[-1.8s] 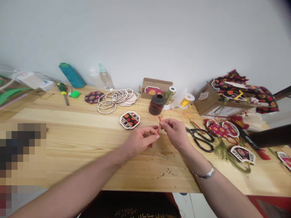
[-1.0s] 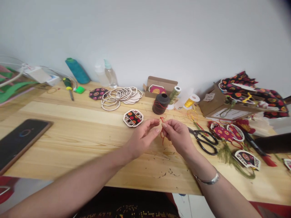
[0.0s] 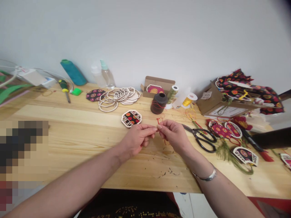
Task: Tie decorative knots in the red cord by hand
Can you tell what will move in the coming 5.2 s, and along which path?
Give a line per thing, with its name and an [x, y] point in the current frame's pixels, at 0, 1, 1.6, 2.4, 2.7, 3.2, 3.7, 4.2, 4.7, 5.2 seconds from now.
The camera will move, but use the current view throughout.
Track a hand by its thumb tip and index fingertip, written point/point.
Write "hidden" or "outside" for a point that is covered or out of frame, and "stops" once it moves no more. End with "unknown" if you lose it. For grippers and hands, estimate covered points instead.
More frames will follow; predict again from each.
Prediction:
left hand: [159, 129]/[158, 133] [157, 125]/[157, 127] [155, 123]/[155, 126] [159, 128]/[159, 131] [158, 126]/[159, 129] [162, 138]/[164, 138] [154, 129]/[154, 124] [159, 129]/[162, 129] [159, 130]/[159, 132] [159, 129]/[160, 131]
right hand: [157, 124]/[159, 129] [159, 128]/[159, 133] [159, 130]/[157, 135] [158, 126]/[160, 129] [162, 122]/[163, 128] [163, 120]/[165, 127] [161, 122]/[164, 127] [158, 125]/[161, 129] [157, 126]/[161, 130] [158, 125]/[159, 129]

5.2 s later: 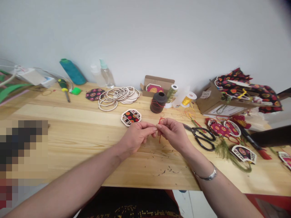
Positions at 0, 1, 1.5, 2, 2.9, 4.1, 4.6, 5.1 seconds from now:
left hand: [158, 128]/[159, 130] [154, 123]/[154, 126] [155, 124]/[155, 125] [158, 127]/[159, 129] [157, 127]/[157, 130] [160, 135]/[161, 137] [155, 126]/[154, 129] [157, 127]/[160, 126]
right hand: [157, 124]/[158, 128] [153, 138]/[152, 141] [159, 122]/[156, 124] [158, 124]/[159, 126] [156, 125]/[158, 128] [160, 121]/[162, 125] [160, 122]/[162, 126] [158, 126]/[160, 129]

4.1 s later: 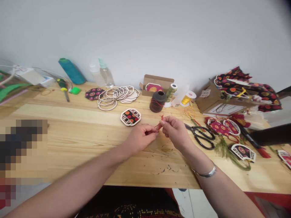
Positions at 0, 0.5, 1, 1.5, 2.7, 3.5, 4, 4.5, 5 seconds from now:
red cord: [160, 124] [160, 124] [159, 124] [159, 125] [153, 123] [157, 123] [159, 123] [159, 123] [161, 123]
left hand: [159, 134]/[160, 136] [154, 125]/[153, 128] [157, 126]/[159, 125] [158, 128]/[159, 128] [154, 123]/[154, 124] [156, 126]/[158, 127] [158, 126]/[156, 131] [157, 126]/[157, 129] [158, 133]/[159, 133]
right hand: [160, 120]/[162, 124] [159, 121]/[162, 125] [157, 125]/[159, 128] [157, 125]/[159, 128] [153, 133]/[153, 134] [155, 124]/[155, 125] [157, 122]/[158, 127] [157, 124]/[158, 128] [162, 119]/[162, 125]

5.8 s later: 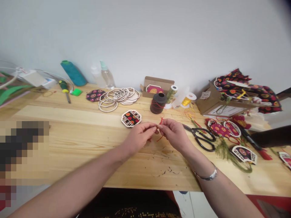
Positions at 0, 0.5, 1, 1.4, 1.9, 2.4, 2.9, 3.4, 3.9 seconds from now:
red cord: [161, 125] [160, 126] [160, 126] [161, 126] [156, 124] [155, 123] [156, 123] [160, 125] [161, 125]
left hand: [158, 128]/[161, 128] [158, 129]/[160, 130] [159, 130]/[161, 131] [159, 130]/[161, 130] [156, 124]/[157, 125] [155, 124]/[155, 125] [156, 124]/[157, 125] [158, 128]/[159, 131] [158, 127]/[158, 129]
right hand: [158, 125]/[161, 130] [158, 126]/[161, 131] [158, 127]/[161, 131] [158, 126]/[162, 130] [161, 126]/[160, 131] [154, 135]/[152, 136] [159, 124]/[155, 125] [157, 126]/[159, 129] [162, 122]/[165, 128]

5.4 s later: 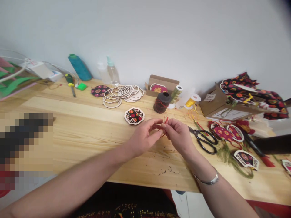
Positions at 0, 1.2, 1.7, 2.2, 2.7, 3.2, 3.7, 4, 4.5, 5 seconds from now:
left hand: [163, 131]/[164, 121] [162, 130]/[164, 131] [159, 124]/[160, 127] [159, 124]/[159, 125] [160, 123]/[160, 124] [161, 128]/[162, 129] [163, 129]/[162, 132] [161, 128]/[161, 131] [161, 126]/[161, 129] [164, 137]/[165, 138]
right hand: [161, 124]/[164, 129] [160, 124]/[163, 129] [163, 125]/[163, 129] [157, 133]/[156, 134] [164, 124]/[161, 127] [159, 125]/[161, 128] [161, 124]/[162, 129] [160, 126]/[162, 128] [165, 122]/[165, 126] [164, 121]/[166, 126]

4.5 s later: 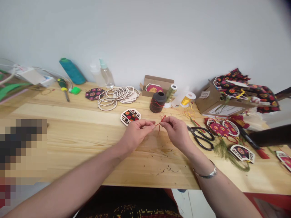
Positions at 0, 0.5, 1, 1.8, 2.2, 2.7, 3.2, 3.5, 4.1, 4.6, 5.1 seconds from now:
red cord: [160, 124] [160, 125] [160, 124] [159, 125] [160, 124] [159, 125] [159, 128] [159, 129] [156, 125] [154, 124] [154, 124]
left hand: [157, 126]/[157, 128] [161, 137]/[161, 137] [156, 126]/[158, 119] [151, 122]/[153, 117] [157, 127]/[160, 122] [157, 129]/[159, 131] [159, 130]/[161, 132] [160, 132]/[161, 133] [156, 126]/[158, 126] [155, 123]/[156, 124] [154, 122]/[154, 126]
right hand: [161, 122]/[161, 126] [159, 121]/[162, 126] [158, 124]/[160, 128] [159, 123]/[161, 128] [158, 125]/[158, 129] [156, 126]/[159, 130] [158, 127]/[160, 130] [159, 129]/[160, 131] [160, 123]/[160, 131] [157, 128]/[157, 130] [151, 137]/[151, 139]

